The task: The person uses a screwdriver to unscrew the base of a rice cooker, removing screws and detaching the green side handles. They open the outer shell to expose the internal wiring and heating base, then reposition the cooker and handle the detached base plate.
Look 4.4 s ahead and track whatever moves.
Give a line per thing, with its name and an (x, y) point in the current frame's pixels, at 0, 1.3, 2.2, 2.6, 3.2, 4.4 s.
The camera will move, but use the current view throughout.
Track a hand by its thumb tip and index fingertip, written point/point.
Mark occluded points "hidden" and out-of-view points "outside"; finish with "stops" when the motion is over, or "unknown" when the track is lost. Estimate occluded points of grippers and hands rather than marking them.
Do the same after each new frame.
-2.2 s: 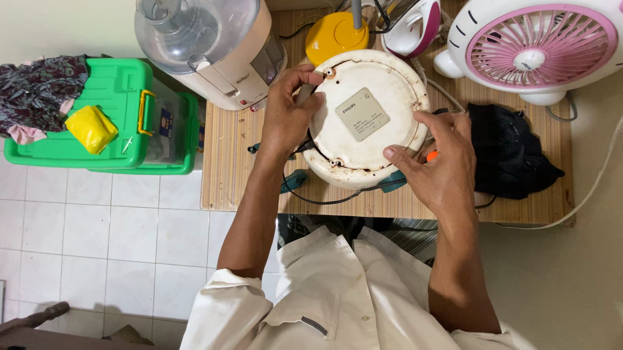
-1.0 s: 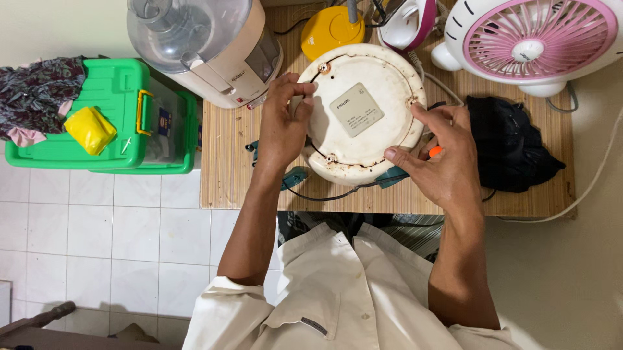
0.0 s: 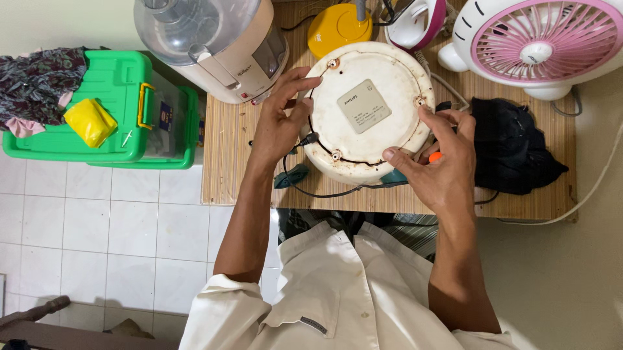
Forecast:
orange-capped screwdriver: (435, 157) (442, 153) (441, 157) (449, 154) stops
left hand: (307, 106)/(318, 82) (358, 107)/(343, 54) (350, 104)/(346, 56) (320, 119)/(318, 91) (309, 108)/(325, 90) (307, 109)/(321, 87)
right hand: (386, 155)/(419, 109) (396, 145)/(424, 99) (390, 164)/(419, 107) (398, 157)/(426, 107) stops

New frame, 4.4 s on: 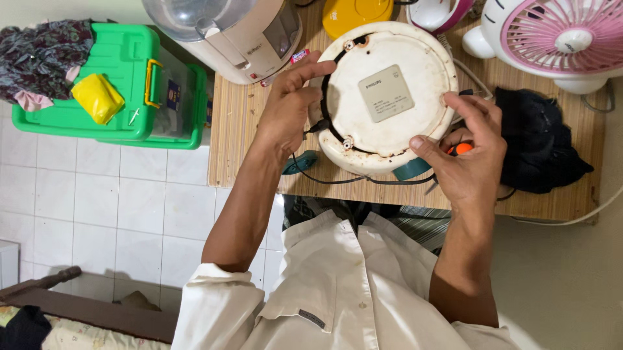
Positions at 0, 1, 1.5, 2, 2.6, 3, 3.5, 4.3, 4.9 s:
white round base plate with Philips label: (387, 94) (384, 95) (383, 97) (383, 97) (385, 99) (382, 101) (379, 101) (376, 98) (372, 96)
white rice cooker body with green knob: (384, 101) (381, 101) (380, 101) (382, 101) (383, 104) (381, 105) (376, 105) (373, 103) (369, 102)
orange-capped screwdriver: (462, 150) (456, 150) (456, 150) (462, 146) (467, 144) (461, 145) (453, 141) (448, 136) (451, 132)
left hand: (318, 94)/(334, 70) (321, 93)/(329, 72) (329, 91)/(323, 71) (360, 102)/(330, 44) (324, 67)/(345, 43) (335, 74)/(337, 60) (335, 71)/(332, 66) (354, 76)/(340, 37) (355, 75)/(337, 29)
right hand: (411, 143)/(444, 98) (407, 142)/(439, 96) (407, 146)/(434, 99) (412, 141)/(437, 102) (414, 137)/(444, 92) (409, 137)/(442, 91) (403, 135)/(431, 90) (405, 134)/(427, 86) (401, 125)/(429, 82)

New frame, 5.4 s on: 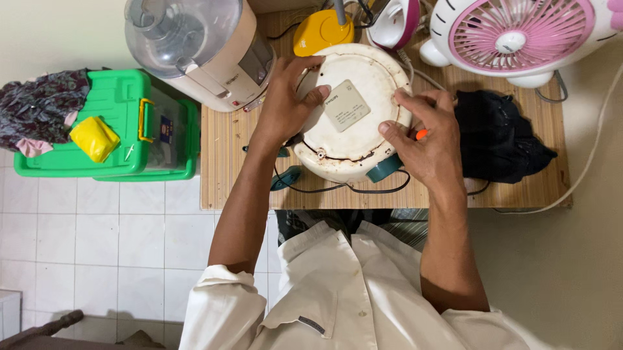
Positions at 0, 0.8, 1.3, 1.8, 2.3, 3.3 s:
white round base plate with Philips label: (348, 106) (349, 106) (359, 110) (370, 117) (364, 117) (350, 121)
white rice cooker body with green knob: (346, 115) (350, 114) (359, 116) (368, 119) (362, 120) (351, 123)
orange-capped screwdriver: (422, 135) (422, 139) (436, 144) (449, 150) (444, 152) (427, 155)
left hand: (328, 91)/(321, 60) (286, 95)/(306, 77) (311, 99)/(309, 79) (315, 113)/(312, 84) (324, 93)/(332, 66) (352, 81)/(360, 70)
right hand: (382, 129)/(397, 92) (381, 138)/(399, 94) (392, 141)/(408, 98) (402, 149)/(422, 104) (398, 151)/(418, 104) (379, 162)/(399, 111)

